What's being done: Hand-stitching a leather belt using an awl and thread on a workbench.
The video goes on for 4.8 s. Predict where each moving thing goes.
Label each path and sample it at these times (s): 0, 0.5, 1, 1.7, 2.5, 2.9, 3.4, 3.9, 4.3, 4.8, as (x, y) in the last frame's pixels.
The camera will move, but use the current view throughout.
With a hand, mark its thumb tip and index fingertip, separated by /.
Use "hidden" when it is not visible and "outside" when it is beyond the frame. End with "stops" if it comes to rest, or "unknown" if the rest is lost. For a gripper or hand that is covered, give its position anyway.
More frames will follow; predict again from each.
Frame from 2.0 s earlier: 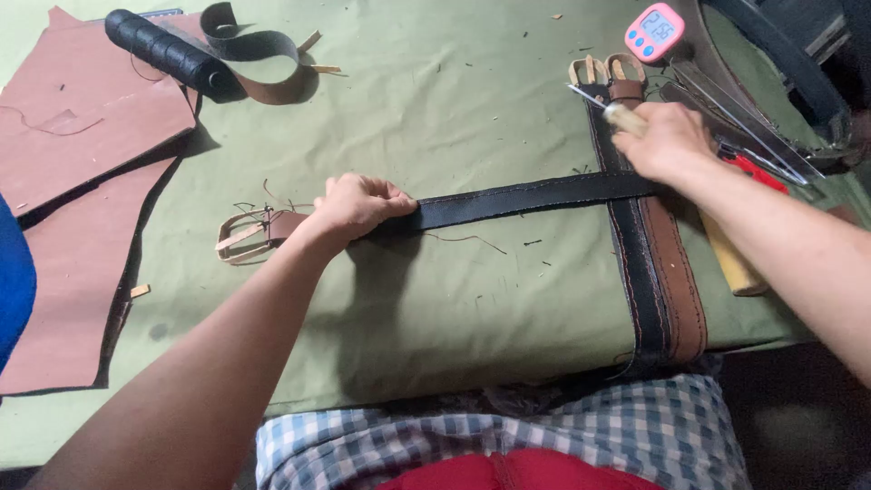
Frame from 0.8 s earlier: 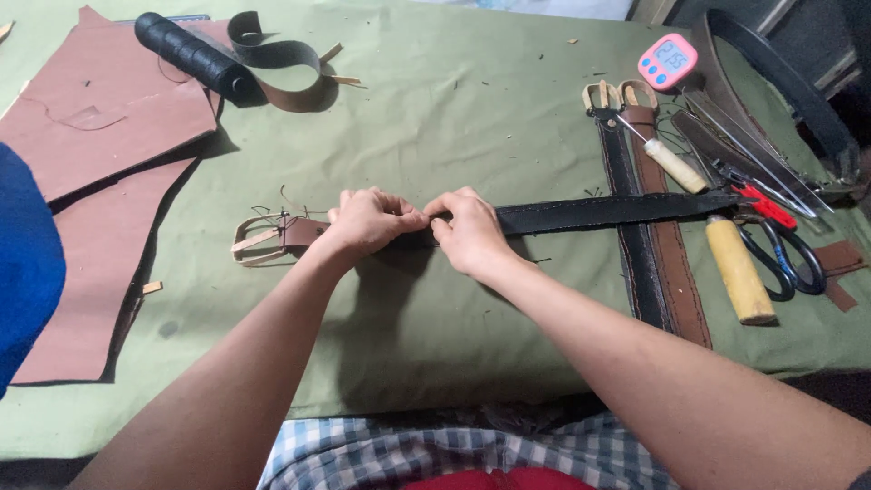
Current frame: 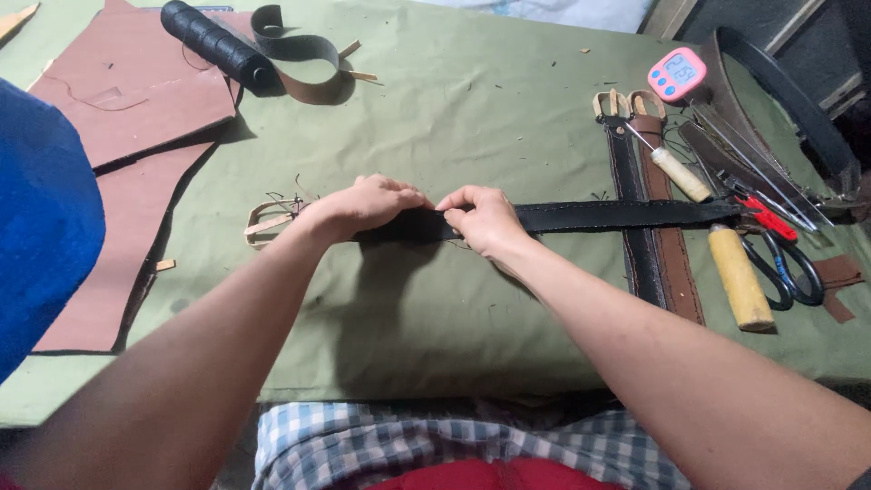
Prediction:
black leather belt with brown buckle tab: (527, 218) (524, 215) (520, 221) (550, 205) (559, 208) (561, 205) (594, 207) (586, 205) (575, 210) (571, 207)
thin brown stitching thread: (460, 245) (446, 244) (446, 244) (446, 244) (463, 244) (482, 246) (506, 249) (498, 236) (551, 250) (542, 258)
left hand: (428, 197)/(428, 205) (321, 193)/(319, 181) (349, 243)/(343, 219) (362, 216)/(368, 211) (426, 212)/(430, 201) (428, 208)/(432, 194) (452, 209)/(457, 198) (444, 186)/(455, 187) (481, 208)/(476, 197) (478, 207)/(471, 205)
right hand: (449, 218)/(441, 211) (456, 213)/(440, 201) (649, 219)/(642, 194) (706, 179)/(697, 177) (475, 216)/(477, 214) (433, 239)/(459, 220) (520, 232)/(517, 229) (523, 237)/(521, 241) (600, 279)/(610, 289) (676, 162)/(684, 164)

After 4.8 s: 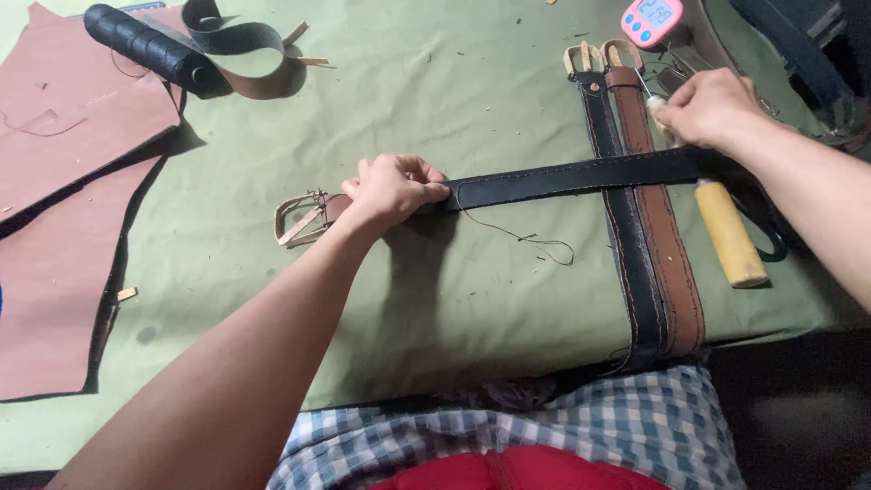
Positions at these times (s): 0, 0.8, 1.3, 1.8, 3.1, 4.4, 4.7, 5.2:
awl with slim pale wooden handle: (660, 109) (613, 82) (505, 214) (486, 236) (489, 218) (498, 255) stops
left hand: (447, 191)/(439, 189) (473, 197)/(440, 192) (453, 184)/(444, 187) (453, 191)/(449, 187) stops
right hand: (656, 114)/(665, 115) (622, 61)/(606, 45) (487, 184)/(487, 178) (474, 210)/(469, 189) (477, 195)/(474, 196) (469, 212)/(466, 189) (469, 210)/(465, 189) (459, 201)/(467, 182)

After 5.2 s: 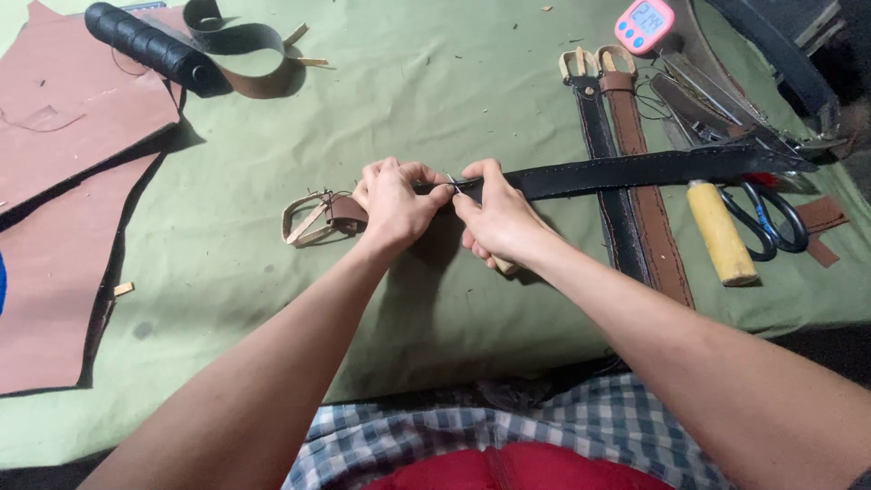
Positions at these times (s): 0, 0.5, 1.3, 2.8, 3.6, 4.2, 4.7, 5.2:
awl with slim pale wooden handle: (493, 250) (491, 255) (491, 262) (480, 215) (482, 217) (480, 217) (495, 256) (476, 218)
left hand: (451, 192)/(444, 187) (437, 161)/(437, 164) (447, 171)/(441, 178) (434, 166)/(433, 167) (447, 164)/(438, 162) (405, 106)/(403, 129) (453, 193)/(444, 184) (452, 189)/(449, 184)
right hand: (459, 199)/(466, 181) (460, 202)/(468, 169) (465, 196)/(460, 170) (459, 208)/(462, 171) (463, 211)/(466, 171) (458, 208)/(467, 171) (461, 204)/(475, 169) (463, 220)/(476, 177)

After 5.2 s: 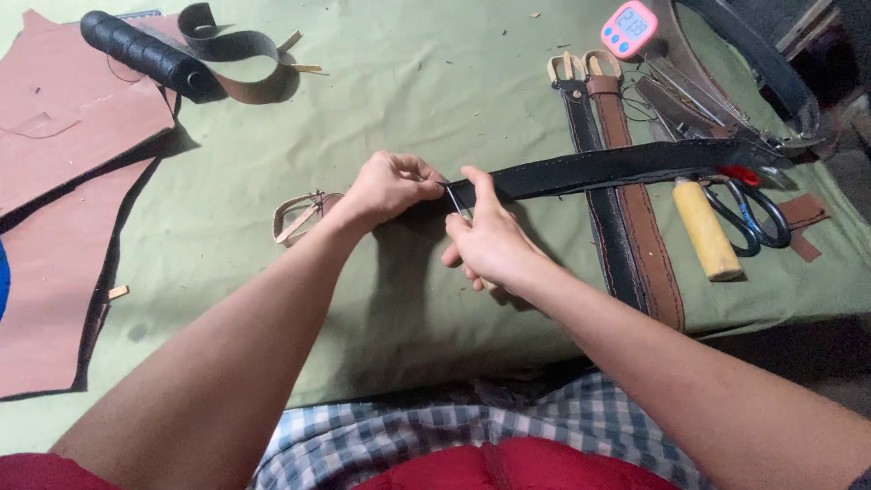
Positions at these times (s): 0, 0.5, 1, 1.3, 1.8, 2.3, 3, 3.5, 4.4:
awl with slim pale wooden handle: (465, 218) (478, 253) (486, 222) (494, 244) (482, 225) (484, 223) (483, 224) (482, 221) (611, 111)
right hand: (453, 219)/(466, 177) (457, 213)/(465, 192) (458, 195)/(443, 196) (463, 201)/(470, 185) (440, 174)/(450, 190) (447, 176)/(455, 181) (452, 176)/(469, 180) (444, 174)/(452, 178) (625, 104)/(656, 70)

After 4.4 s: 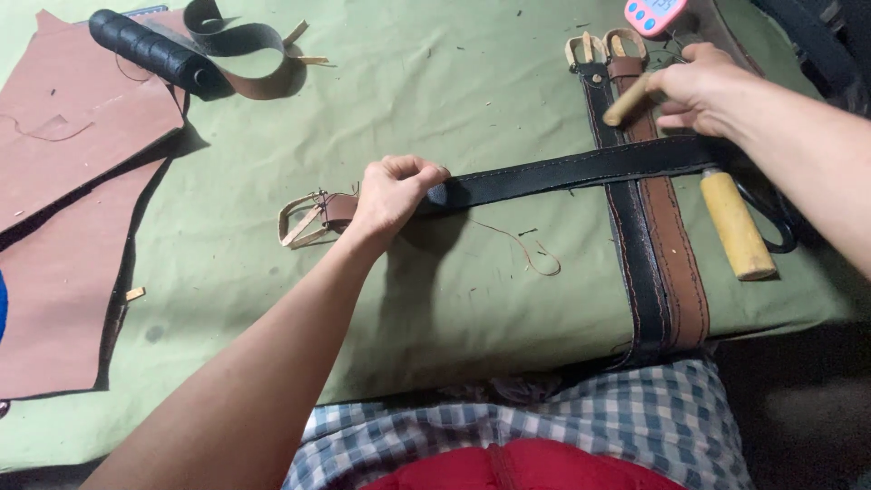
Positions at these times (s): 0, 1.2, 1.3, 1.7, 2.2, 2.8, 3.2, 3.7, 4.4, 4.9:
black leather belt with brown buckle tab: (547, 174) (550, 174) (549, 174) (551, 170) (554, 169) (554, 170) (549, 173) (547, 173) (595, 160) (543, 180)
thin brown stitching thread: (517, 240) (510, 251) (509, 251) (497, 250) (498, 249) (496, 245) (508, 249) (494, 245) (481, 202) (529, 230)
left hand: (443, 174)/(444, 188) (434, 183)/(434, 182) (441, 181)/(439, 180) (439, 189)/(444, 174) (431, 188)/(445, 168) (443, 173)/(444, 167) (442, 170)/(442, 168) (444, 173)/(440, 171) (446, 190)/(445, 177) (434, 186)/(444, 189)
right hand: (648, 88)/(683, 49) (462, 186)/(454, 184) (460, 184)/(452, 182) (450, 181)/(453, 180) (453, 176)/(457, 185) (463, 180)/(460, 190) (473, 182)/(464, 165) (457, 171)/(454, 167) (478, 183)/(475, 192) (579, 197)/(573, 186)

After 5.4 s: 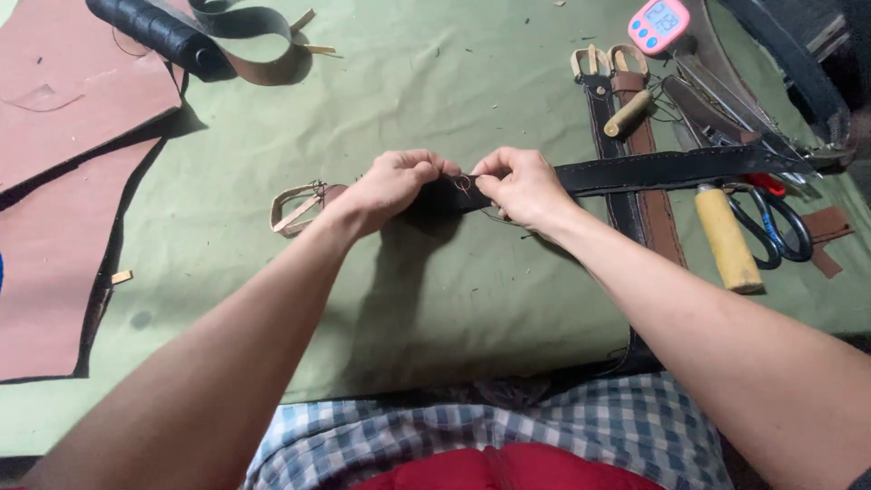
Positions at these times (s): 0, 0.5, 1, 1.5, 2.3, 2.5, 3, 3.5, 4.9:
thin brown stitching thread: (490, 214) (491, 220) (492, 221) (493, 222) (488, 217) (478, 183) (472, 177) (451, 179) (454, 287)
left hand: (440, 177)/(459, 175) (438, 168)/(436, 175) (439, 172)/(436, 179) (459, 161)/(449, 178) (429, 161)/(412, 175) (378, 169)/(352, 180) (456, 187)/(456, 180) (414, 184)/(410, 182) (442, 188)/(434, 187)
right hand: (481, 186)/(475, 177) (485, 187)/(478, 179) (486, 187)/(478, 179) (486, 186)/(479, 180) (484, 185)/(480, 179) (484, 183)/(481, 178) (483, 183)/(479, 178) (482, 182)/(477, 176) (451, 201)/(465, 208)

